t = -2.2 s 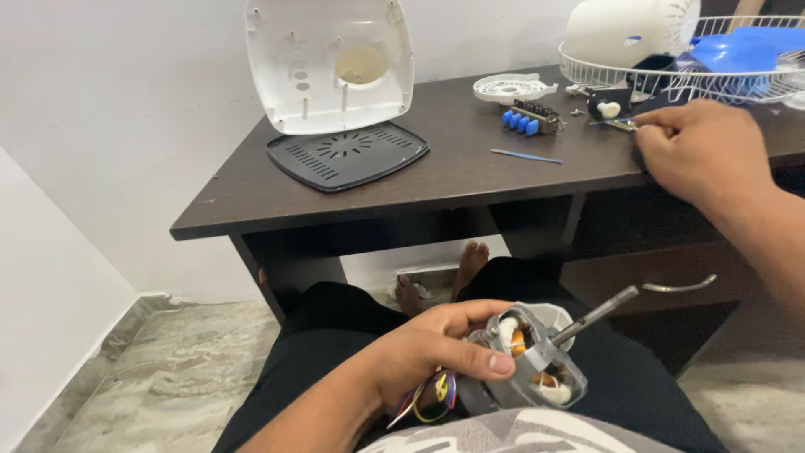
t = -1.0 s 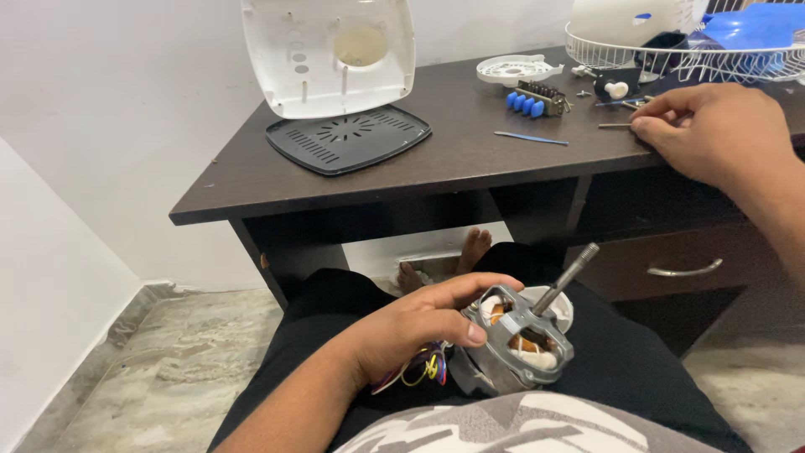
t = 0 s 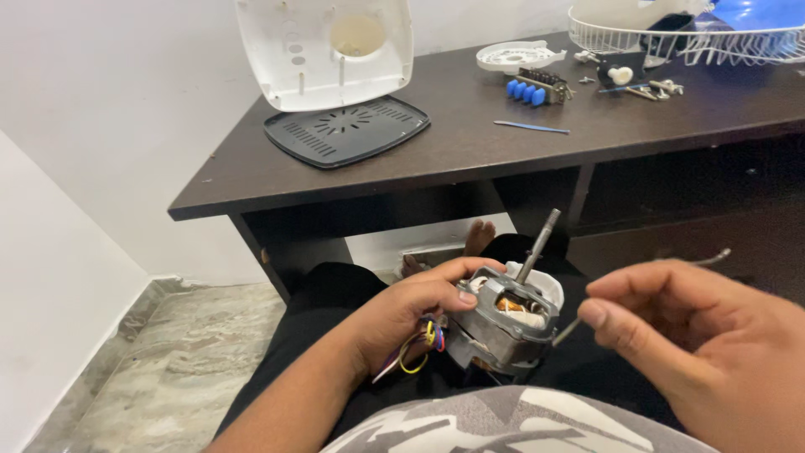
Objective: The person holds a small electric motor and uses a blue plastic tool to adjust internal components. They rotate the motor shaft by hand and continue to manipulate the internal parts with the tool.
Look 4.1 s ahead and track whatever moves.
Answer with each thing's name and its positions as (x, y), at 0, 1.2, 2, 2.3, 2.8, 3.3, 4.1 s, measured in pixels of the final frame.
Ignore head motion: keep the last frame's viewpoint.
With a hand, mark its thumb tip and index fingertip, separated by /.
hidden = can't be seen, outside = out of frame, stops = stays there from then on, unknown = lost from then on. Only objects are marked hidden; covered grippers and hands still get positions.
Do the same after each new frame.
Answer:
grey electric motor with wires: (501, 326) (502, 325) (499, 328) (498, 328) (496, 327) (468, 317) (448, 300)
long metal screw: (569, 330) (532, 318) (529, 320) (527, 322) (520, 324) (498, 292) (473, 265)
left hand: (467, 301)/(509, 271) (479, 298)/(502, 271) (478, 302)/(502, 274) (478, 302)/(500, 275) (479, 299)/(499, 274) (448, 280)/(467, 280) (428, 257)/(459, 276)
right hand: (591, 307)/(597, 291) (551, 292)/(554, 284) (555, 312)/(556, 303) (545, 306)/(556, 304) (532, 305)/(538, 294) (501, 261)/(493, 249) (478, 228)/(468, 229)

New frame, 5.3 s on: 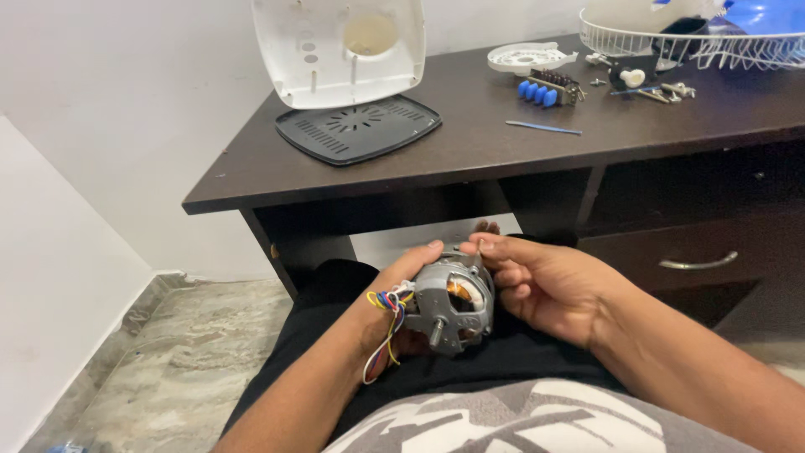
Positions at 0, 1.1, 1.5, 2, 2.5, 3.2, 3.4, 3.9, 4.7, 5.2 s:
left hand: (434, 243)/(463, 284) (436, 242)/(463, 285) (437, 246)/(466, 287) (438, 244)/(469, 291) (437, 246)/(469, 295) (433, 236)/(485, 257) (434, 242)/(482, 263) (435, 247)/(471, 289) (437, 246)/(468, 299) (436, 246)/(470, 296)

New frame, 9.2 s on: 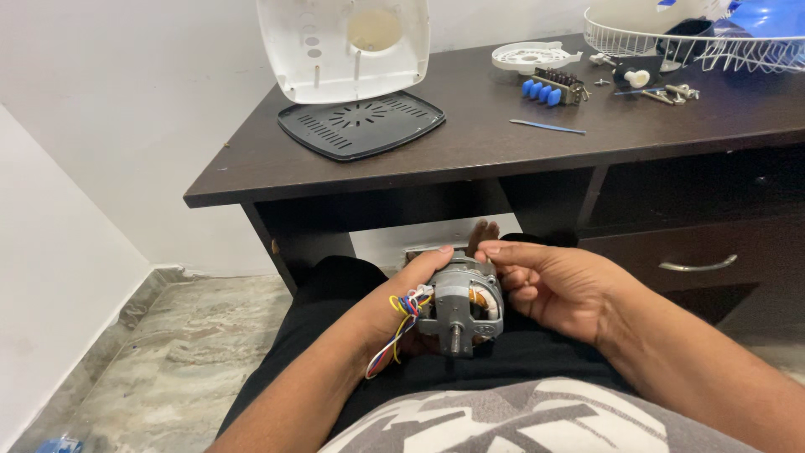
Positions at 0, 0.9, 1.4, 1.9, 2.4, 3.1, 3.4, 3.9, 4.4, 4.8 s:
grey electric motor with wires: (463, 303) (462, 304) (462, 306) (458, 307) (432, 312) (449, 335) stops
long metal screw: (491, 264) (489, 264) (492, 269) (491, 268) (461, 281) (489, 319) (491, 319) stops
left hand: (442, 250)/(473, 300) (446, 247)/(473, 307) (447, 250)/(472, 302) (439, 249)/(465, 285) (419, 242)/(446, 264) (443, 267)/(452, 301) stops
right hand: (491, 245)/(489, 256) (495, 235)/(488, 245) (488, 246)/(483, 262) (492, 249)/(487, 262) (475, 236)/(492, 285) (508, 289)/(526, 309) (502, 316)/(501, 311) (517, 313)/(517, 310) (517, 292)/(515, 308) (533, 263)/(512, 300)

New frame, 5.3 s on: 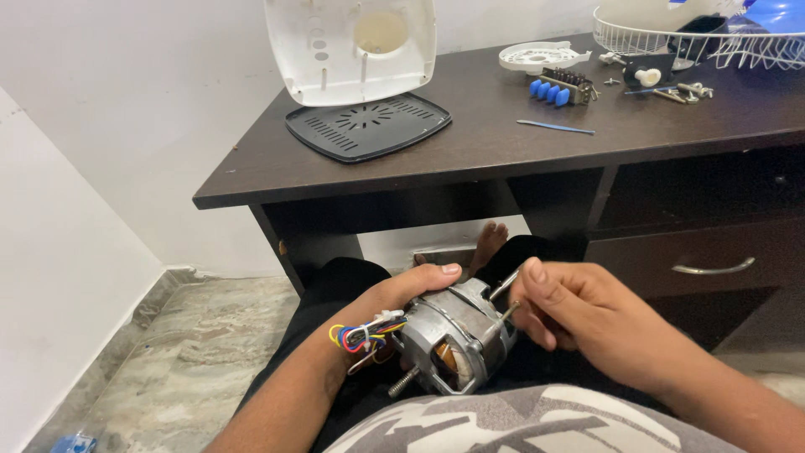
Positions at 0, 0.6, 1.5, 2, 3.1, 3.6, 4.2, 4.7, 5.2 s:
right hand: (528, 271)/(528, 312) (519, 293)/(510, 305) (518, 302)/(512, 312) (542, 282)/(518, 290) (521, 302)/(514, 306) (521, 305)/(514, 305) (522, 307)/(516, 308) (522, 297)/(512, 312) (514, 291)/(526, 333)

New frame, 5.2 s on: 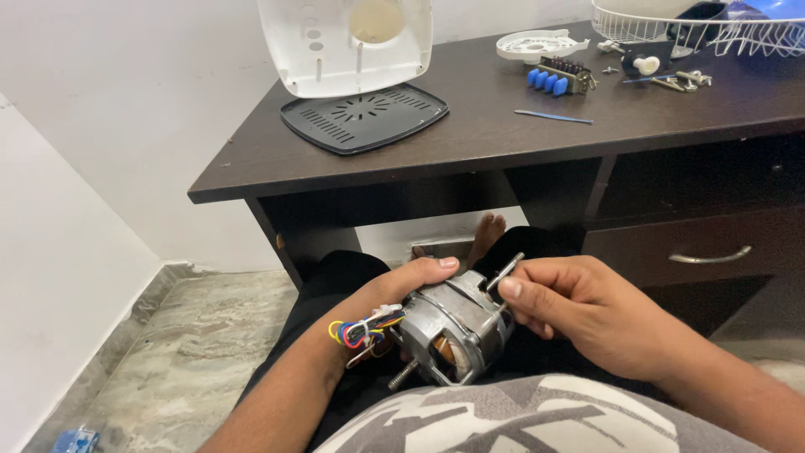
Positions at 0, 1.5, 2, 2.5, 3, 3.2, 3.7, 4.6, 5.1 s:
right hand: (509, 282)/(521, 324) (506, 288)/(519, 312) (516, 300)/(511, 308) (515, 299)/(507, 301) (514, 299)/(511, 299) (512, 296)/(515, 319) (513, 302)/(507, 304) (512, 302)/(508, 301) (516, 301)/(504, 308)

